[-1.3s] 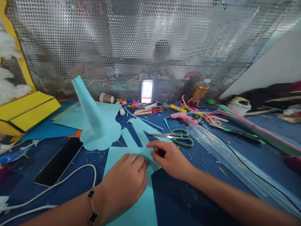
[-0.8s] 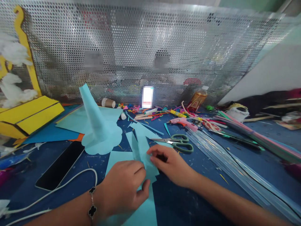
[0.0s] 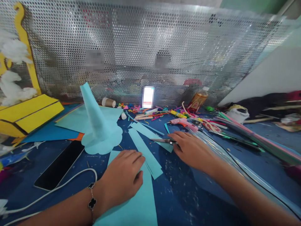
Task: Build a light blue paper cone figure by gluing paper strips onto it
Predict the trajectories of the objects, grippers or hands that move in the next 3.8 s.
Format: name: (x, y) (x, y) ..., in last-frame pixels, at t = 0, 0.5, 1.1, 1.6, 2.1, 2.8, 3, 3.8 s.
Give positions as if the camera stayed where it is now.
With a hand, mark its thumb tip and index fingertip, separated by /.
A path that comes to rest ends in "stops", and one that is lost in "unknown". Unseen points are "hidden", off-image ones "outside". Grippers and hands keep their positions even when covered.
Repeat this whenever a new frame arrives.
light blue paper sheet: (134, 198) (134, 198) (134, 198) (134, 198) (134, 198) (134, 198) (134, 198) (126, 203)
light blue paper strips: (145, 154) (145, 154) (145, 150) (147, 150) (149, 152) (147, 152) (148, 154) (154, 139)
green-handled scissors: (171, 142) (177, 145) (192, 153) stops
left hand: (140, 170)/(147, 161) (141, 170)/(148, 157) (140, 159)/(144, 147) (144, 167)/(148, 156) (144, 168)/(149, 155) (154, 171)/(149, 157) (148, 166)/(149, 156) (145, 178)/(146, 151)
right hand: (175, 143)/(167, 138) (160, 163)/(160, 150) (155, 164)/(148, 149) (156, 171)/(149, 144) (158, 166)/(154, 146) (158, 151)/(154, 143) (162, 168)/(152, 154) (169, 149)/(160, 152)

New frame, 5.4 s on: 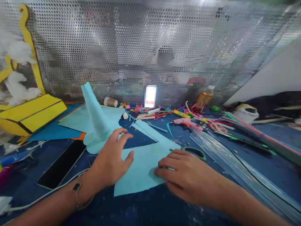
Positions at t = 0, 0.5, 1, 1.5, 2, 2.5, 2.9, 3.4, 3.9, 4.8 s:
light blue paper sheet: (141, 167) (144, 171) (143, 168) (137, 166) (137, 166) (139, 167) (139, 169) (142, 173) (143, 175) (150, 164)
left hand: (133, 154)/(132, 140) (139, 177)/(139, 181) (136, 173)/(137, 173) (136, 187)/(143, 172) (134, 189)/(143, 172) (136, 196)/(142, 173) (132, 210)/(139, 182) (122, 216)/(133, 187) (119, 199)/(122, 192) (139, 167)/(145, 169)
right hand: (164, 177)/(156, 176) (164, 176)/(154, 171) (151, 178)/(144, 168) (152, 178)/(144, 169) (152, 179)/(145, 171) (154, 194)/(143, 177) (155, 205)/(144, 183) (169, 197)/(159, 180) (164, 184)/(168, 182) (151, 170)/(153, 174)

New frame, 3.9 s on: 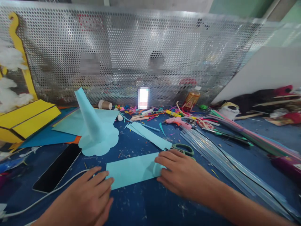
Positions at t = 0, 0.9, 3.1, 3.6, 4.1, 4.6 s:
light blue paper sheet: (135, 169) (140, 158) (141, 151) (138, 151) (140, 152) (143, 148)
bundle of colorful straws: (247, 132) (247, 132) (195, 105) (193, 114) stops
left hand: (115, 194)/(118, 188) (133, 163)/(139, 165) (130, 155)/(134, 154) (133, 156)/(137, 156) (134, 158)/(137, 163) (128, 151)/(130, 155)
right hand: (157, 178)/(161, 176) (144, 165)/(145, 169) (202, 103)/(205, 107) (142, 159)/(145, 161) (144, 157)/(145, 159) (157, 148)/(156, 150)

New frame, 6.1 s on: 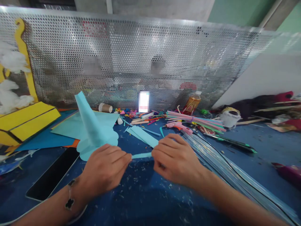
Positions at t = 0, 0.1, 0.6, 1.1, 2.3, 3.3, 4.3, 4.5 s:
light blue paper sheet: (142, 156) (142, 152) (141, 146) (141, 154) (140, 156) (138, 162) (139, 158) (142, 155)
right hand: (155, 154)/(156, 160) (162, 148)/(161, 153) (163, 146)/(161, 146) (147, 161)/(145, 162) (156, 154)/(153, 145) (148, 167)/(149, 165) (161, 146)/(152, 142) (166, 146)/(157, 144)

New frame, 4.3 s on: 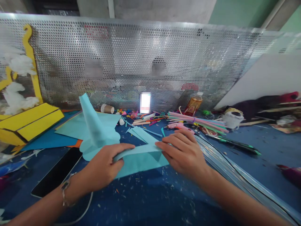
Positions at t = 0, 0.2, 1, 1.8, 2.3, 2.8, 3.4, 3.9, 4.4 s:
light blue paper sheet: (141, 158) (143, 155) (140, 173) (141, 162) (141, 157) (142, 162) (139, 152) (141, 155) (141, 155)
left hand: (121, 157)/(135, 146) (115, 159)/(134, 142) (116, 186)/(131, 182) (124, 170)/(135, 168) (134, 165)/(136, 166) (138, 170)/(140, 173) (131, 156)/(133, 154) (139, 164)/(141, 164) (134, 164)/(137, 164)
right hand: (162, 146)/(154, 143) (168, 146)/(158, 144) (169, 179)/(156, 172) (153, 170)/(147, 166) (147, 165)/(149, 167) (149, 168)/(149, 171) (151, 157)/(147, 154) (149, 163)/(146, 166) (155, 159)/(147, 161)

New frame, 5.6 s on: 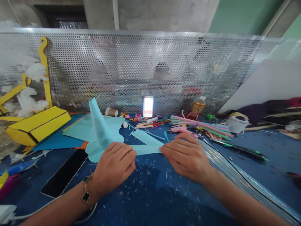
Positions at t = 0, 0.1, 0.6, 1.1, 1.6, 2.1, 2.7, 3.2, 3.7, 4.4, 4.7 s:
light blue paper sheet: (146, 149) (146, 149) (148, 140) (146, 154) (147, 157) (146, 152) (145, 159) (146, 146) (142, 156) (146, 157) (151, 185)
left hand: (134, 155)/(135, 158) (132, 154)/(134, 158) (128, 147)/(128, 146) (137, 159)/(141, 159) (136, 163)/(141, 163) (130, 157)/(135, 157) (140, 164)/(142, 167) (121, 141)/(122, 145) (130, 145)/(128, 150) (128, 150)/(129, 136) (136, 160)/(139, 148)
right hand: (164, 149)/(160, 151) (164, 150)/(160, 151) (174, 141)/(170, 142) (158, 158)/(152, 159) (158, 159)/(152, 161) (164, 152)/(158, 153) (152, 163)/(151, 167) (174, 144)/(173, 147) (157, 161)/(150, 147) (161, 152)/(158, 160) (155, 156)/(152, 144)

